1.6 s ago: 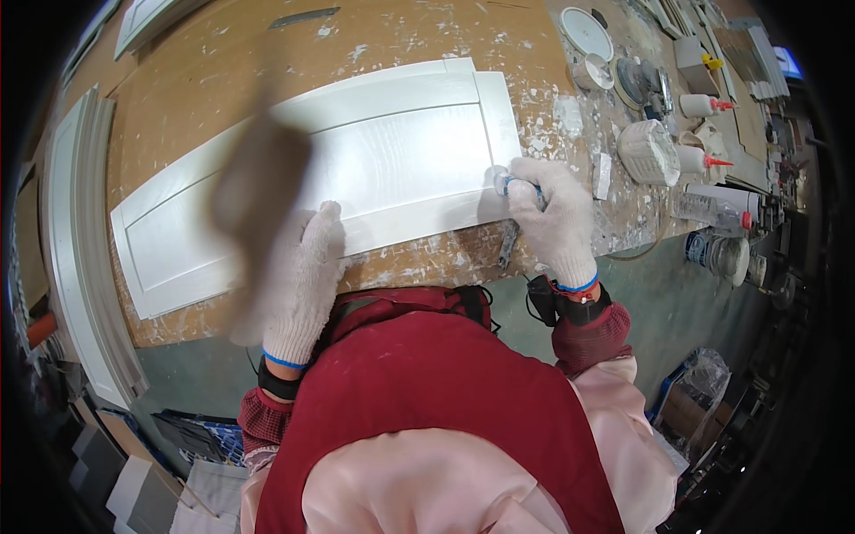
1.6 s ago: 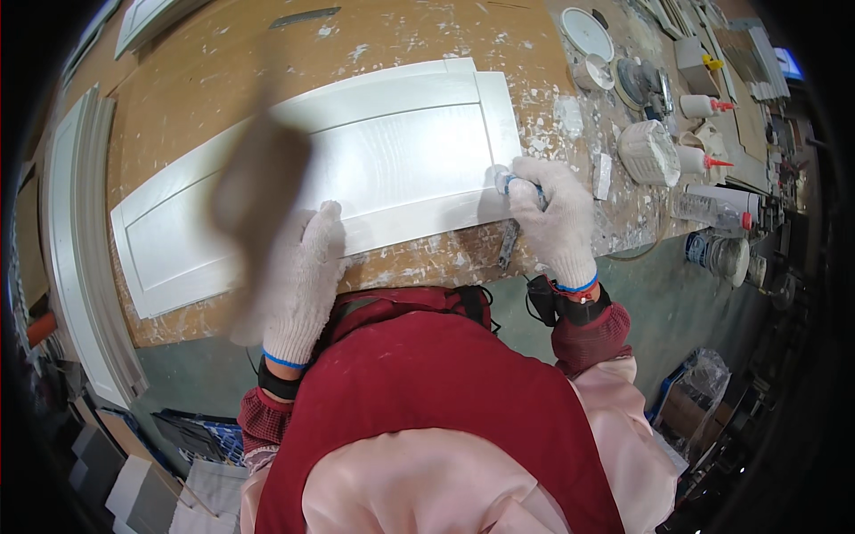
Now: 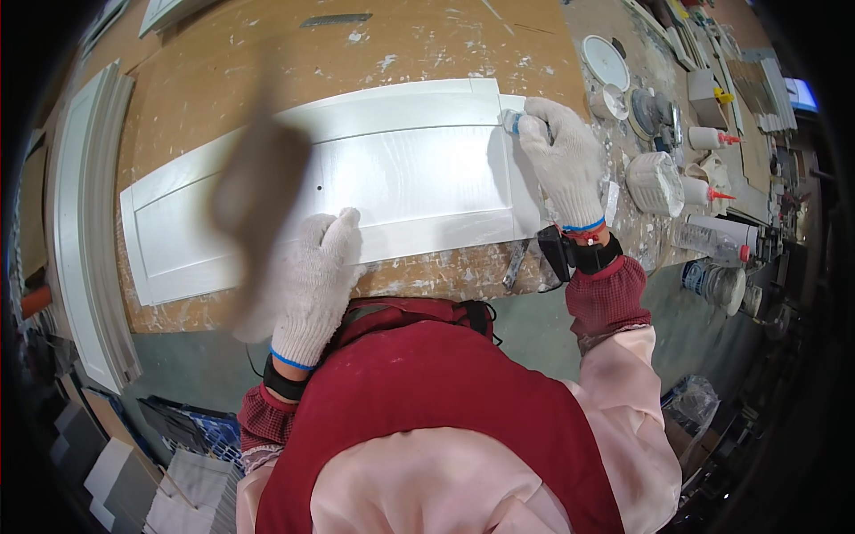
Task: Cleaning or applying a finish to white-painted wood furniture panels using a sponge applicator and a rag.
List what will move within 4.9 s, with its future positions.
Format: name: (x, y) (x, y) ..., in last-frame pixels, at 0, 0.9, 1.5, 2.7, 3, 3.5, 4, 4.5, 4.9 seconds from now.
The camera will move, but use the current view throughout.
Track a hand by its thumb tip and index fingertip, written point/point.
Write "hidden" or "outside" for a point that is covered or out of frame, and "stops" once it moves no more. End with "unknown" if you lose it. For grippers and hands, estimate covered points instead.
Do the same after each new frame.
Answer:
blue-handled putty scraper: (514, 123) (513, 120) (511, 123) (508, 111) (508, 123) (513, 135) (514, 158) (514, 182) (519, 207)
right hand: (530, 121)/(531, 112) (525, 117)/(527, 109) (522, 120)/(523, 111) (517, 106)/(519, 103) (517, 121)/(519, 117) (524, 134)/(525, 127) unknown

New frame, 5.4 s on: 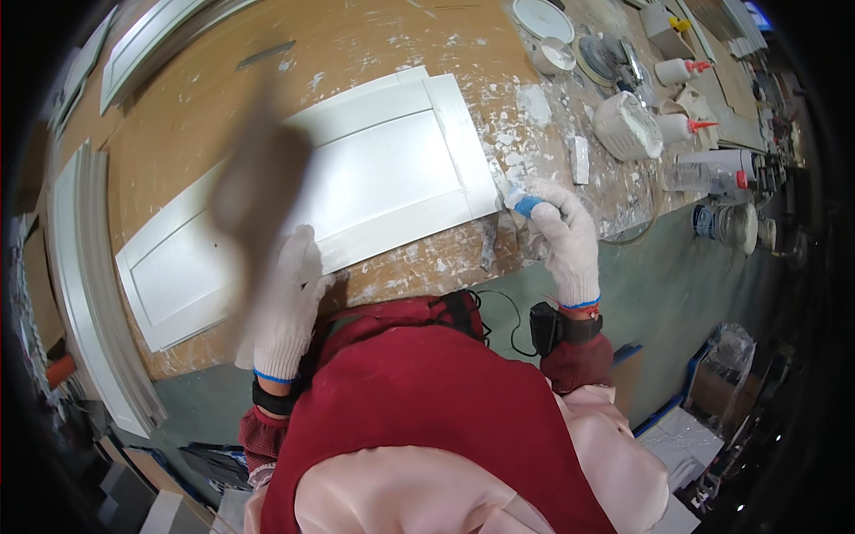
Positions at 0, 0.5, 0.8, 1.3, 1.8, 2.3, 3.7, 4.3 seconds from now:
blue-handled putty scraper: (522, 203) (519, 194) (501, 163) (503, 184) (500, 184) (497, 124) (495, 168) (523, 206)
left hand: (323, 280)/(306, 229) (320, 278)/(300, 229) (317, 283)/(296, 233) (313, 283)/(291, 235) (312, 284)/(289, 236) (316, 283)/(290, 236) (320, 281)/(295, 233) (320, 278)/(298, 231)
right hand: (535, 204)/(529, 185) (537, 196)/(533, 180) (521, 162)/(513, 145) (520, 181)/(512, 164) (516, 183)/(508, 167) (511, 127)/(505, 106) (512, 179)/(495, 154) (531, 212)/(525, 189)

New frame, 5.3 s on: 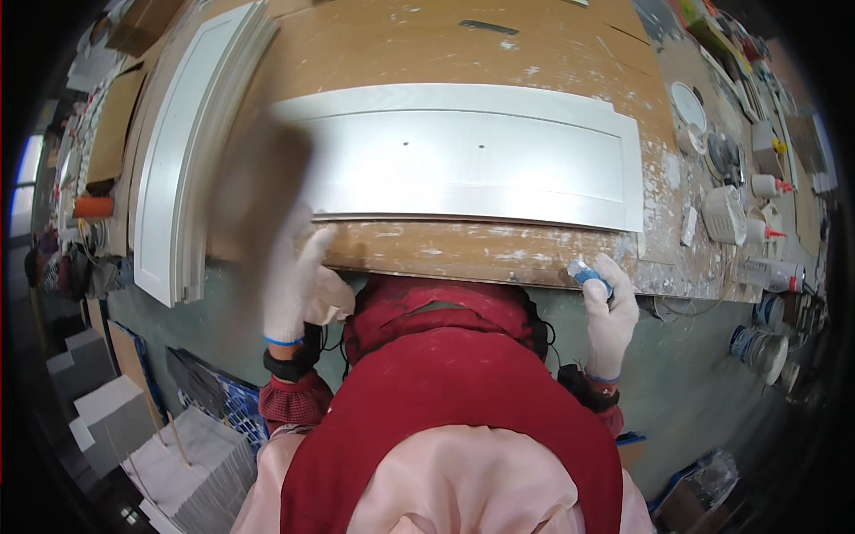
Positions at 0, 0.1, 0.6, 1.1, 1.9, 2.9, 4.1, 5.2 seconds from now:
blue-handled putty scraper: (585, 275) (559, 271) (408, 255) (340, 223) (335, 224) (329, 231) (413, 225) (307, 221)
white rag: (329, 298) (305, 303) (261, 288) (267, 269) stops
left hand: (321, 233)/(304, 213) (287, 245)/(273, 227) (243, 233)/(241, 215) (259, 200)/(267, 203) (262, 203)/(273, 188) (258, 201)/(269, 189) (256, 199)/(267, 186) (264, 198)/(273, 184)
right hand: (589, 283)/(596, 262) (565, 277)/(571, 256) (410, 260)/(419, 238) (338, 230)/(350, 211) (334, 232)/(337, 210) (328, 237)/(331, 221) (411, 230)/(420, 218) (304, 225)/(311, 205)

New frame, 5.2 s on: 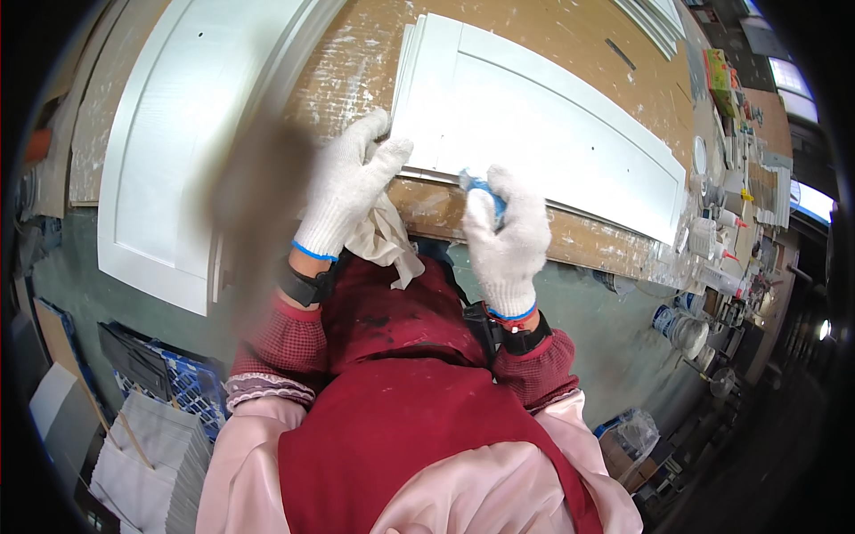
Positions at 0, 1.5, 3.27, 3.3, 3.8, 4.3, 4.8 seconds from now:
blue-handled putty scraper: (480, 191) (457, 173) (459, 180) (458, 181) (467, 134) stops
left hand: (410, 141)/(388, 119) (398, 130)/(395, 141) (414, 133)/(390, 121) stops
right hand: (473, 194)/(488, 173) (454, 179)/(465, 153) (460, 175)/(473, 155) (460, 179)/(473, 159) (469, 138)/(484, 120) stops

